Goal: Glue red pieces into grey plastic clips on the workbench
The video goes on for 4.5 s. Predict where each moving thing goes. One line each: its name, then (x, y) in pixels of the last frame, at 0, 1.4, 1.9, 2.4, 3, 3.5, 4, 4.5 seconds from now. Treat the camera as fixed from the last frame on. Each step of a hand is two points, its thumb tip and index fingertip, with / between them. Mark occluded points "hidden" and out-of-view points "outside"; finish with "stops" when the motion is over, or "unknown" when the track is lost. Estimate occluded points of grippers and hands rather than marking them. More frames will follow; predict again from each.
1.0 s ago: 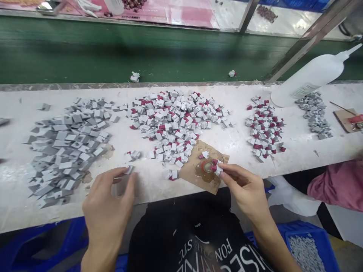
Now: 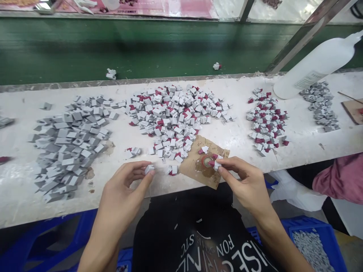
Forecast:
red and grey plastic piece: (216, 162) (160, 75) (177, 65) (63, 80) stops
red and grey plastic piece: (217, 66) (217, 66) (188, 46) (207, 97) (221, 170) (217, 168) (219, 167) (223, 168)
left hand: (156, 169)/(149, 166) (161, 71)/(158, 75) (171, 46)/(173, 68) (204, 115)/(208, 114) (141, 156)/(135, 149) (144, 158)/(140, 148) (124, 157)/(126, 147) (151, 158)/(153, 153)
right hand: (219, 166)/(216, 163) (201, 70)/(193, 62) (189, 55)/(187, 55) (205, 107)/(211, 113) (223, 174)/(221, 167) (220, 173)/(221, 166) (222, 170)/(224, 165) (223, 171)/(226, 165)

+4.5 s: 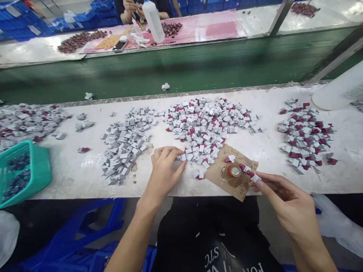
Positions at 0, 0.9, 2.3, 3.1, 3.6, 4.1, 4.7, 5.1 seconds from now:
red and grey plastic piece: (253, 176) (249, 175) (249, 176) (256, 168) (249, 167) (247, 171) (255, 170) (217, 106)
grey plastic clip: hidden hidden (191, 171) (230, 162) (235, 164) (238, 169) (245, 166) hidden
left hand: (182, 159)/(183, 155) (151, 135)/(150, 137) (195, 172)/(193, 165) (235, 162)/(235, 159) (242, 166)/(239, 166) (247, 172)/(245, 171) (256, 170)/(254, 167) (225, 113)/(221, 113)
right hand: (253, 180)/(255, 175) (249, 178)/(250, 173) (250, 179)/(251, 174) (258, 171)/(257, 162) (252, 171)/(249, 164) (248, 175)/(248, 169) (256, 173)/(254, 168) (257, 139)/(252, 131)

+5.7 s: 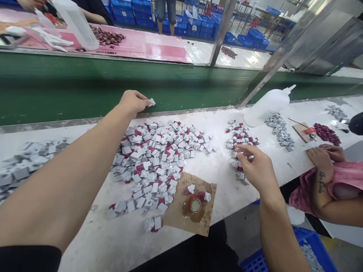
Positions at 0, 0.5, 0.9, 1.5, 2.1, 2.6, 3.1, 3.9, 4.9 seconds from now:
red and grey plastic piece: (151, 102) outside stops
red and grey plastic piece: hidden hidden (227, 168) (221, 195) (224, 197) (211, 221) (206, 222) (226, 233) (206, 217)
grey plastic clip: hidden hidden hidden hidden (107, 244) (113, 247) (138, 237) (193, 207) (190, 194)
left hand: (152, 99)/(146, 99) (137, 113)/(131, 105) (92, 218)/(96, 204) (52, 222)/(59, 219) (117, 245)/(117, 229) (124, 247)/(116, 239) (145, 238)/(139, 229) (201, 212)/(195, 202) (198, 197)/(197, 188)
right hand: (239, 151)/(233, 146) (229, 148)/(227, 145) (225, 167)/(228, 161) (219, 192)/(223, 183) (225, 192)/(223, 184) (214, 209)/(211, 203) (210, 210)/(205, 207) (222, 210)/(216, 201) (200, 196)/(191, 188)

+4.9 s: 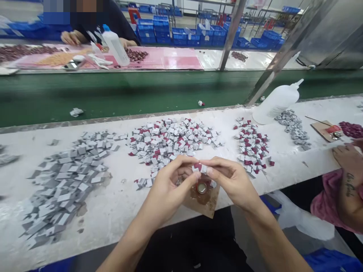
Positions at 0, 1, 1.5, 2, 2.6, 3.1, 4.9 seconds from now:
red and grey plastic piece: (201, 168) (168, 108) (137, 114) stops
red and grey plastic piece: (201, 104) (194, 123) (202, 149) (216, 189) (201, 195) (205, 191) (160, 104)
red and grey plastic piece: hidden hidden hidden (225, 108) (225, 108) (225, 108) (206, 103)
grey plastic clip: hidden hidden hidden hidden (122, 194) (140, 193) hidden
left hand: (201, 170)/(201, 165) (174, 110)/(169, 107) (89, 195)/(101, 182) (100, 186)/(106, 184) (124, 197)/(127, 195) (145, 196)/(140, 192) (164, 98)/(163, 99)
right hand: (202, 169)/(196, 165) (194, 125)/(199, 122) unknown

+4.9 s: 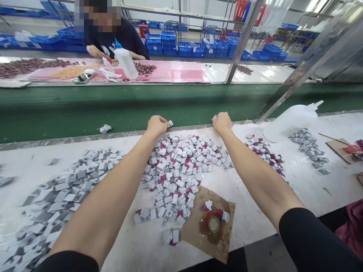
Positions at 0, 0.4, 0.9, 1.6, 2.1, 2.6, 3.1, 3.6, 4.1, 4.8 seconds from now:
red and grey plastic piece: (170, 123) (123, 164) stops
red and grey plastic piece: (215, 118) (195, 139) outside (228, 255) (227, 250) (238, 270) outside (228, 217) (171, 122) (132, 168)
red and grey plastic piece: hidden hidden hidden (246, 143) (246, 143) (246, 143) (246, 143) (246, 143) (220, 116) (212, 223)
grey plastic clip: hidden hidden hidden (127, 230) (125, 228) (177, 232) (227, 229) (212, 200) hidden hidden
left hand: (173, 114)/(171, 114) (184, 136)/(185, 131) (160, 231)/(164, 215) (121, 237)/(121, 233) (126, 236)/(125, 226) (182, 238)/(179, 228) (236, 236)/(232, 227) (218, 199)/(217, 194) (173, 117)/(170, 120) (211, 201)/(213, 198)
right hand: (208, 114)/(213, 112) (196, 142)/(193, 133) (227, 251)/(222, 236) (233, 237)/(228, 229) (230, 234)/(224, 230) (234, 237)/(232, 230) (242, 239)/(241, 230) (221, 208)/(216, 194) (214, 113)/(216, 108) (209, 212)/(215, 196)

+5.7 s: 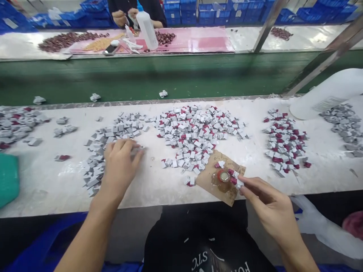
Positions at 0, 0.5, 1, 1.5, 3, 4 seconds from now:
red and grey plastic piece: (237, 181) (233, 177) (236, 177) (248, 171) (189, 88) (169, 97)
grey plastic clip: hidden (157, 160) (157, 160) (229, 169) hidden hidden
left hand: (144, 150)/(142, 151) (160, 162)/(155, 162) (165, 161)/(158, 157) (236, 171)/(232, 167) (193, 83)/(188, 83) (142, 172)/(141, 168)
right hand: (240, 185)/(236, 178) (236, 182)/(231, 177) (237, 182)/(233, 176) (244, 175)/(242, 166) (261, 126)/(258, 123) (259, 186)/(254, 180)

